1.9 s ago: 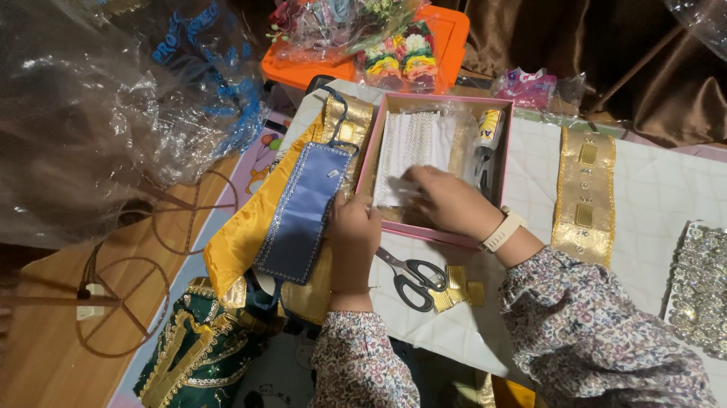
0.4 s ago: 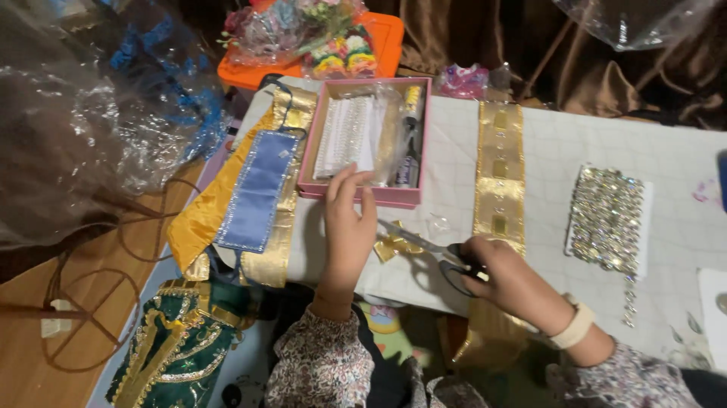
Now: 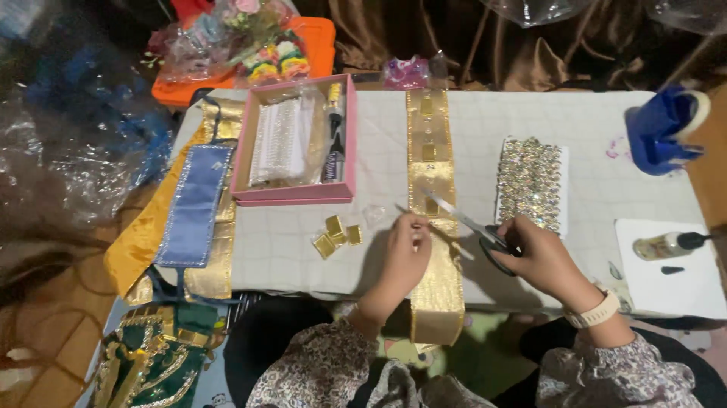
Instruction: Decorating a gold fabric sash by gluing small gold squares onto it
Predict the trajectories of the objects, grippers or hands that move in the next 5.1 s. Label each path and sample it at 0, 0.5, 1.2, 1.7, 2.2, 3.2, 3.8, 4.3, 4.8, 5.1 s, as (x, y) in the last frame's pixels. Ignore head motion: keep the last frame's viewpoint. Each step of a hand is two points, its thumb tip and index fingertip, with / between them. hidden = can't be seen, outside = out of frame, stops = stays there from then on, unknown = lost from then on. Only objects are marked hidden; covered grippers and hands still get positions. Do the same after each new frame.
black-handled scissors: (479, 230) (570, 220) (579, 234) (533, 242) (505, 281) (482, 269) (482, 264) (487, 268) (498, 252) (515, 237)
card of rhinestone trim: (532, 186) (532, 186) (532, 186) (522, 185) (515, 184) stops
left hand: (424, 235)/(421, 222) (552, 278)/(542, 270) (552, 260)/(543, 257) (493, 236)/(490, 234) (450, 233)/(452, 226) (451, 233)/(451, 230) (454, 236)/(452, 235) (455, 239)/(455, 238) (456, 238)/(457, 237) (446, 242)/(444, 240)
right hand: (493, 259)/(502, 236) (572, 246)/(588, 234) (575, 259)/(586, 243) (534, 264)/(532, 246) (505, 306)/(488, 296) (480, 292)/(466, 285) (479, 286)/(464, 279) (483, 287)/(467, 281) (488, 283)/(492, 264) (517, 269)/(530, 241)

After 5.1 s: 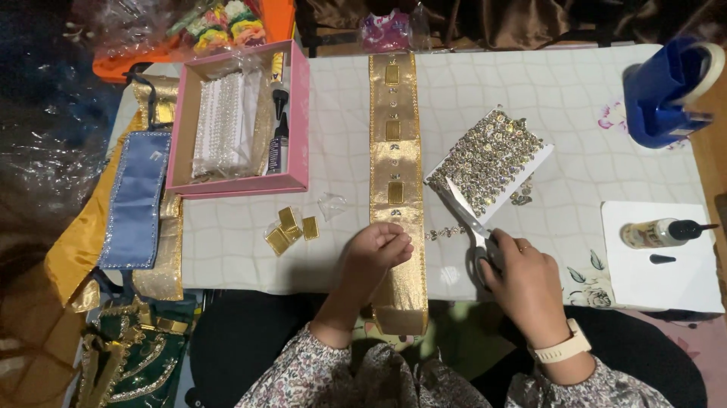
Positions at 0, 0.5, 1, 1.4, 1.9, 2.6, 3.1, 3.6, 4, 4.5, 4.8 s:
small rhinestone piece: (411, 239) (382, 243) (392, 241) (398, 239) (399, 236) (403, 238) (395, 243) (395, 240) (395, 241) hidden hidden
left hand: (404, 239)/(405, 236) (379, 257)/(381, 243) (382, 245)/(383, 235) (390, 242)/(393, 233) (394, 243)/(393, 238) (393, 246)/(401, 243) (391, 259)/(388, 256) (392, 269)/(394, 239) stops
right hand: (485, 264)/(500, 233) (500, 259)/(505, 216) (403, 249)/(397, 238) (408, 250)/(403, 238) (410, 247)/(405, 237) (414, 248)/(402, 241) (403, 256)/(398, 239) stops

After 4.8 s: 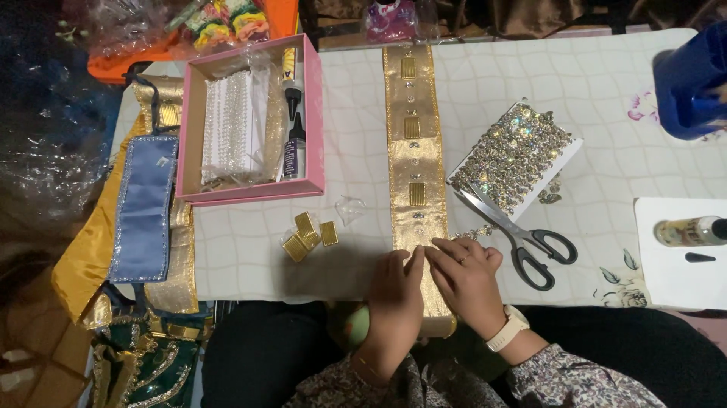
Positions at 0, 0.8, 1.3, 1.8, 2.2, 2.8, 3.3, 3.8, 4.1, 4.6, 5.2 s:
left hand: (417, 276)/(419, 247) (411, 282)/(418, 246) (412, 278)/(418, 246) (409, 277)/(419, 248) (406, 276)/(419, 248) (407, 279)/(419, 247) (406, 280)/(418, 246) (417, 267)/(422, 243) (430, 272)/(433, 245) (462, 255)/(468, 250) (603, 273)/(608, 268)
right hand: (429, 265)/(426, 246) (431, 266)/(427, 245) (430, 266)/(427, 247) (430, 266)/(427, 248) (431, 267)/(426, 248) (429, 266)/(426, 248) (432, 267)/(427, 245) (439, 267)/(436, 247) (520, 252)/(520, 232) (682, 231)/outside (668, 233)/(717, 221)

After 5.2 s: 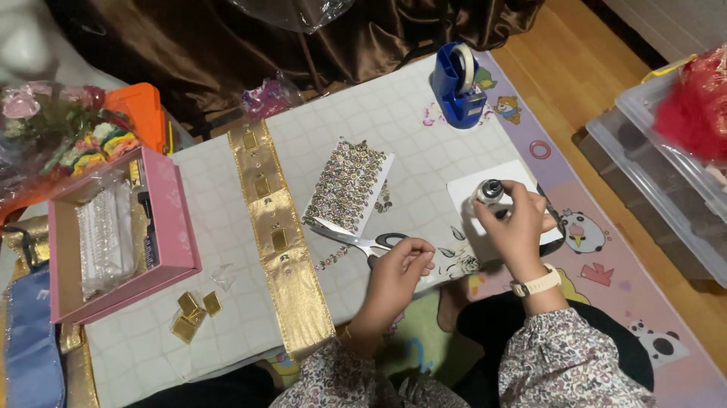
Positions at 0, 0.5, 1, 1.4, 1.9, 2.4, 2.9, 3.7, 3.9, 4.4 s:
small rhinestone piece: hidden hidden (296, 282) (275, 282) (283, 276) (281, 274) (295, 274) stops
glue bottle with black nozzle: (488, 197) (420, 219) (343, 237) (334, 225) (320, 228) (306, 234) (313, 229) (306, 232) (305, 234) (295, 241)
left hand: (427, 255)/(432, 249) (389, 250)/(391, 239) (291, 290)/(291, 274) (265, 293)/(271, 282) (275, 286)/(280, 275) (275, 282)/(275, 269) (293, 282)/(293, 268) (289, 281)/(292, 269) (291, 281)/(294, 271) (295, 281)/(299, 271)
right hand: (475, 205)/(501, 186) (411, 238)/(421, 206) (341, 262)/(346, 223) (348, 242)/(348, 228) (329, 239)/(328, 234) (313, 211)/(299, 219) (313, 225)/(311, 212) (301, 236)/(307, 208) (299, 240)/(304, 209) (289, 256)/(289, 220)

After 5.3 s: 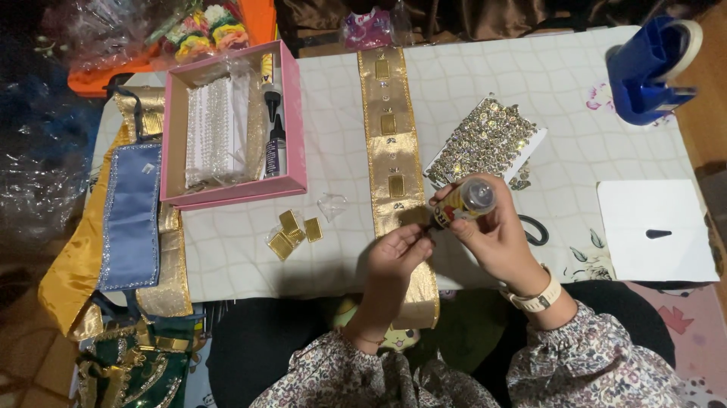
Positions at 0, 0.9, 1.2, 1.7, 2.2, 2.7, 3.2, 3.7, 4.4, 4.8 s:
right hand: (452, 219)/(461, 179) (460, 215)/(475, 171) (454, 216)/(465, 177) (452, 217)/(462, 178) (458, 215)/(468, 177) (455, 219)/(466, 179) (460, 196)/(474, 182) (440, 182)/(460, 177) (445, 186)/(465, 186) (451, 183)/(470, 184)

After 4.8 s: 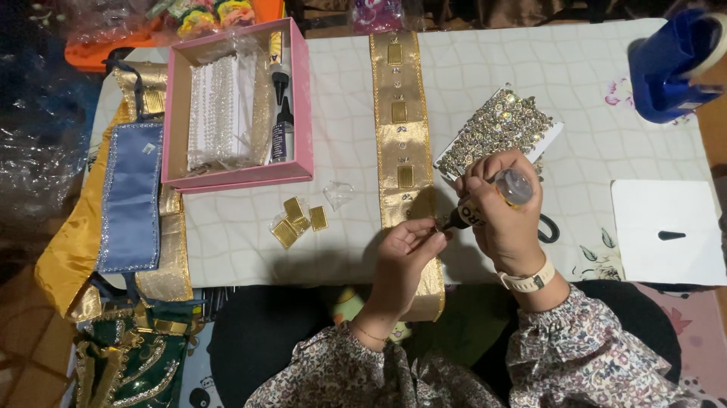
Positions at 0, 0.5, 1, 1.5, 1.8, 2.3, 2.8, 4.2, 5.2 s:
small rhinestone piece: (438, 230) (439, 231) (438, 232) (437, 233) (436, 233) (437, 229) (435, 227) (537, 245) (600, 234)
glue bottle with black nozzle: (492, 197) (490, 199) (491, 203) (490, 202) (490, 202) (501, 193) (499, 183) (615, 216) (659, 211)
left hand: (443, 237)/(435, 226) (449, 239)/(442, 229) (441, 238)/(439, 229) (439, 238)/(434, 229) (438, 237)/(432, 228) (441, 236)/(434, 224) (438, 233)/(431, 222) (538, 254)/(531, 238) (606, 243)/(596, 227)
right hand: (467, 178)/(487, 179) (464, 179)/(485, 183) (464, 185)/(486, 187) (463, 188)/(484, 188) (463, 188)/(484, 188) (499, 160)/(508, 165) (544, 137)/(513, 152) (616, 232)/(613, 193) (632, 223)/(703, 191)

